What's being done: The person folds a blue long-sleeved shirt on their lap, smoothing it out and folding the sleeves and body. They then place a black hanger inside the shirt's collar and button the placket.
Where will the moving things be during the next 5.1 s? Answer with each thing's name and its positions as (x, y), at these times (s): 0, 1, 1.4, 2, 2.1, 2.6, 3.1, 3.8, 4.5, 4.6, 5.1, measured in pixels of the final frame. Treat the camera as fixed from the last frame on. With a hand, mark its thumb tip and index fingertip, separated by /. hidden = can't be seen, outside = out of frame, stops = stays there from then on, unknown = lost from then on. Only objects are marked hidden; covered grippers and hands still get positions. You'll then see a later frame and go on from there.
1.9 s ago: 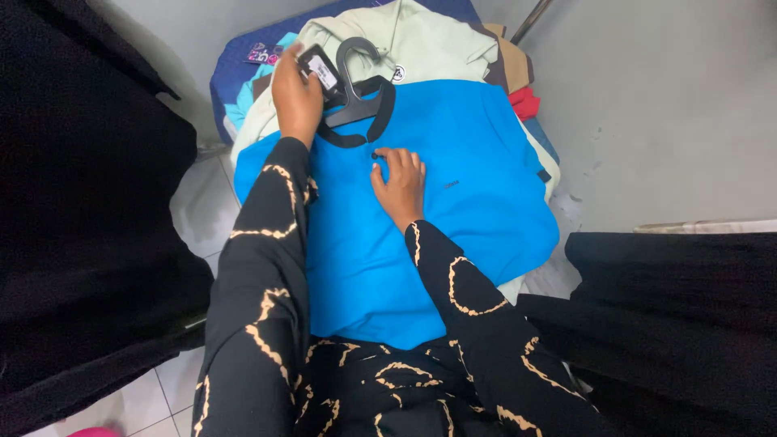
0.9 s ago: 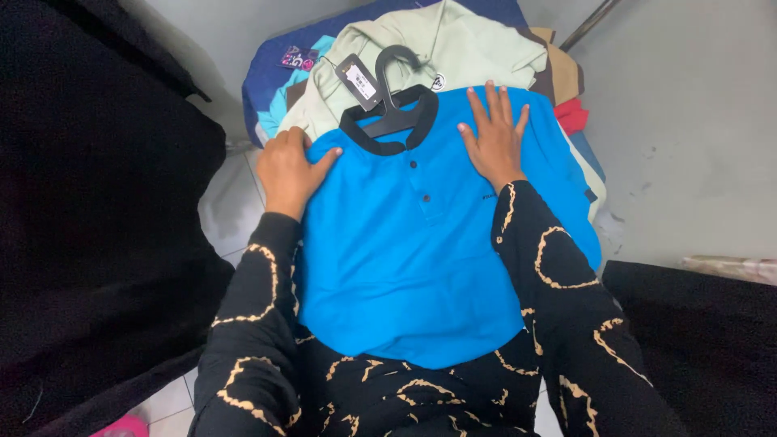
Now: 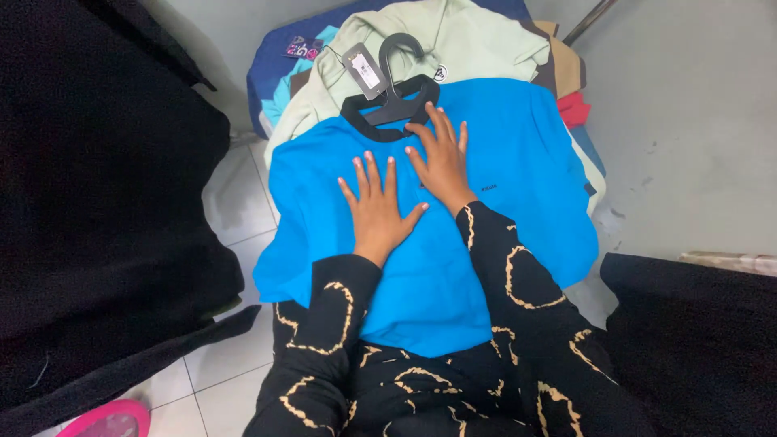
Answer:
left hand: (427, 206)/(392, 161) (425, 203)/(400, 160) (424, 204)/(400, 159) (419, 199)/(400, 160) (418, 202)/(400, 159) (418, 202)/(399, 160) (418, 203)/(400, 160) (418, 202)/(399, 160) (422, 202)/(401, 159) (422, 203)/(400, 159) (350, 184)/(306, 148)
right hand: (408, 147)/(408, 126) (407, 152)/(407, 150) (409, 154)/(407, 149) (418, 188)/(425, 185) (419, 188)/(425, 186) (420, 189)/(423, 187) (420, 189)/(425, 187) (420, 189)/(426, 188) (415, 183)/(436, 140) (444, 166)/(472, 124) (430, 161)/(461, 120)

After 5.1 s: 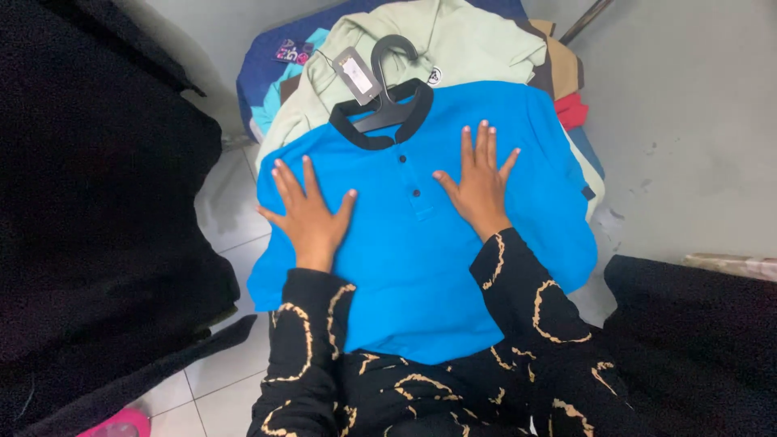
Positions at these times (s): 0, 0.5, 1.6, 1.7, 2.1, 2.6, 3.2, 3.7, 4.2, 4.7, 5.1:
left hand: (352, 195)/(307, 158) (378, 190)/(342, 148) (356, 199)/(313, 156) (377, 214)/(336, 167) (417, 253)/(393, 207) (422, 251)/(399, 207) (420, 239)/(395, 196) (400, 221)/(371, 177) (406, 214)/(375, 174) (393, 206)/(360, 160) (406, 203)/(374, 159)
right hand: (433, 171)/(466, 129) (451, 142)/(486, 102) (467, 164)/(507, 126) (449, 175)/(488, 135) (419, 227)/(449, 185) (419, 219)/(450, 178) (418, 214)/(445, 172) (438, 193)/(472, 156) (433, 191)/(462, 151) (445, 172)/(484, 135) (424, 168)/(456, 129)

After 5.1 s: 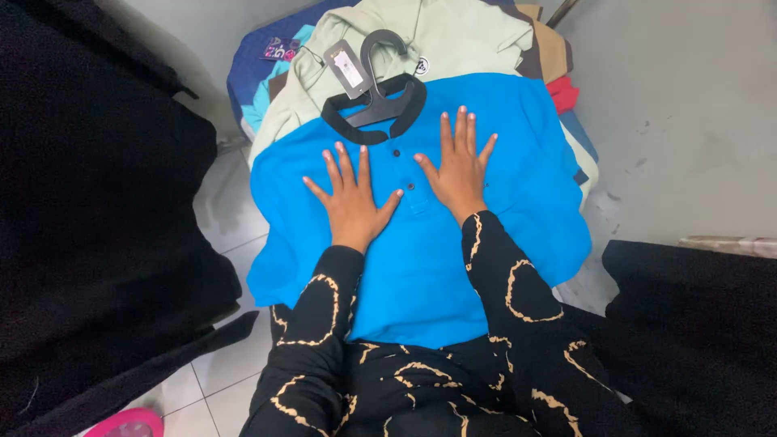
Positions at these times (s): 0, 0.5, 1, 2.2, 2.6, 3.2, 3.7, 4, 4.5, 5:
left hand: (399, 191)/(365, 147) (367, 183)/(327, 144) (368, 191)/(328, 155) (413, 239)/(392, 200) (407, 247)/(385, 207) (408, 249)/(385, 210) (410, 276)/(389, 233) (412, 277)/(390, 231) (401, 211)/(372, 167) (416, 209)/(388, 172)
right hand: (415, 155)/(445, 114) (446, 144)/(474, 105) (448, 154)/(477, 116) (411, 213)/(433, 169) (411, 218)/(432, 174) (411, 218)/(432, 175) (415, 241)/(436, 200) (415, 245)/(433, 202) (474, 129)/(472, 88) (478, 129)/(478, 109)

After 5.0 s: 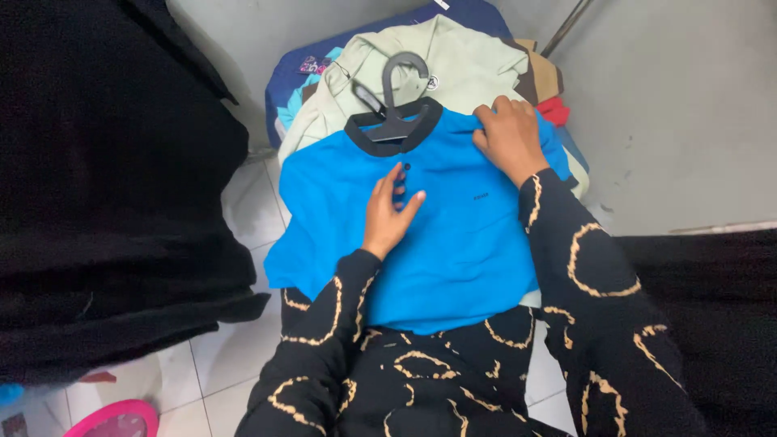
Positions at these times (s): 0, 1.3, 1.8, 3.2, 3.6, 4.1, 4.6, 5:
blue shirt with black collar and tag: (415, 218) (442, 227) (420, 194) (417, 207) stops
black plastic hanger: (390, 113) (362, 134) hidden (390, 97) stops
left hand: (423, 198)/(399, 166) (305, 224)/(348, 157) (297, 112)/(282, 54) (382, 189)/(375, 161) (404, 174)/(383, 136) (402, 168)/(381, 130) (395, 174)/(382, 131) (364, 181)/(333, 142)
right hand: (479, 133)/(480, 115) (606, 120)/(626, 134) (566, 105)/(606, 83) (414, 154)/(424, 132) (398, 163)/(401, 128) (437, 138)/(453, 103) (389, 174)/(399, 138) (435, 162)/(458, 129)

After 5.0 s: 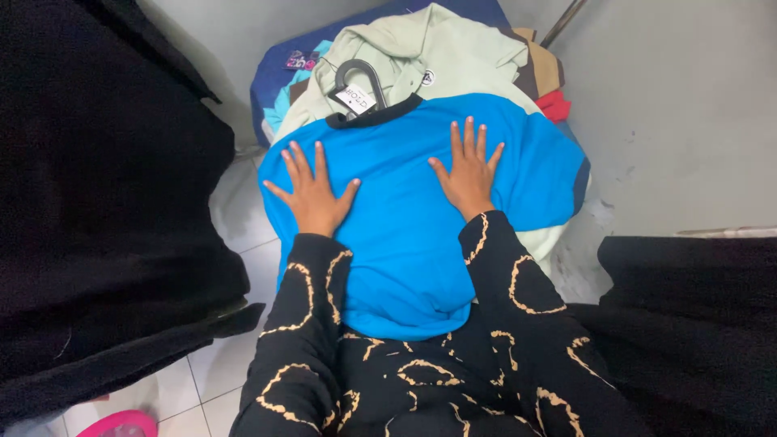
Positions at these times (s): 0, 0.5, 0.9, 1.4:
left hand: (355, 183)/(321, 143) (391, 177)/(376, 139) (389, 177)/(368, 133) (381, 168)/(349, 126)
right hand: (429, 160)/(453, 124) (390, 165)/(393, 131) (394, 161)/(401, 122) (423, 141)/(440, 104)

